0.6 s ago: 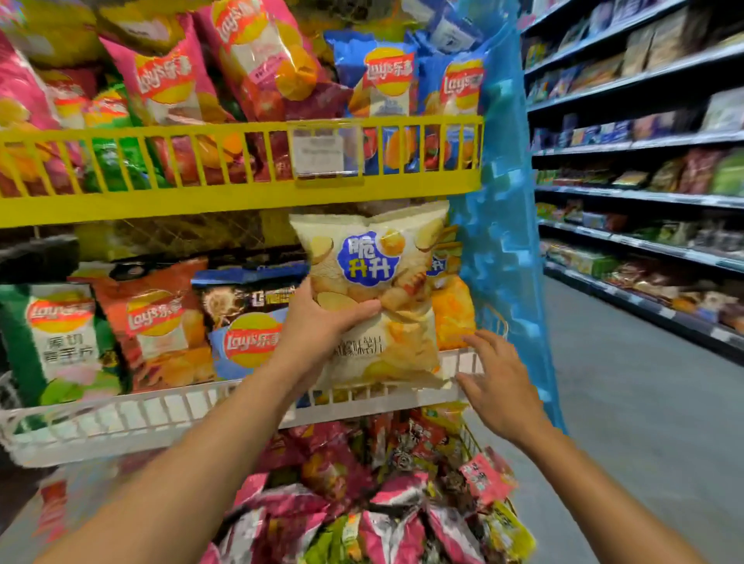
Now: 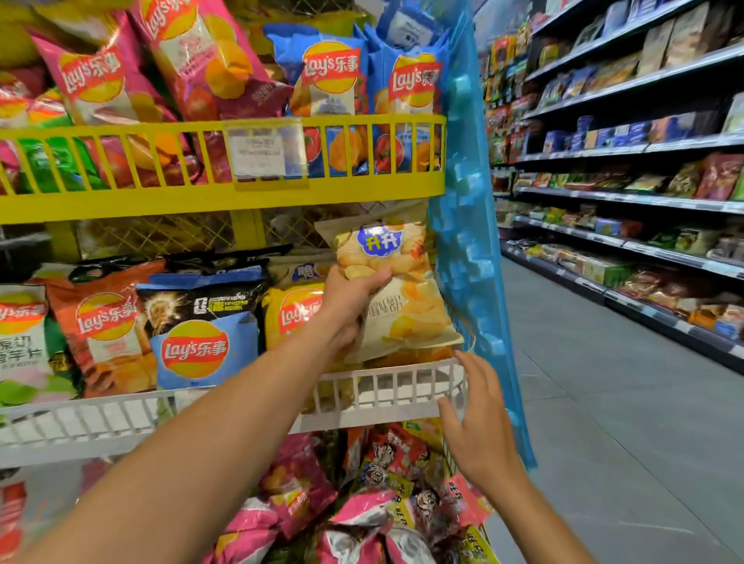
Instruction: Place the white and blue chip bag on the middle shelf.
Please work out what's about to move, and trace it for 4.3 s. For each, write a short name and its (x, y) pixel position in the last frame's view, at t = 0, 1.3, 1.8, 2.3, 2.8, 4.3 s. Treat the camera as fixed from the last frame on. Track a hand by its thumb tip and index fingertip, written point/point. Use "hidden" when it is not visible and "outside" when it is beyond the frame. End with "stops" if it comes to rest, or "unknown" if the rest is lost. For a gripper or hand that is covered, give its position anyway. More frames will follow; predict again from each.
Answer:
cream-white chip bag with blue logo: (389, 287) (414, 317) stops
left hand: (393, 273)/(369, 266) (323, 387)/(315, 366) (243, 365)/(248, 342) (236, 359)/(232, 303) (235, 358)/(236, 303) (138, 399)/(144, 344)
right hand: (441, 392)/(454, 347) (328, 283)/(331, 301) (296, 315)/(312, 275) (283, 356)/(282, 298) (372, 342)/(374, 293) (201, 387)/(205, 334)

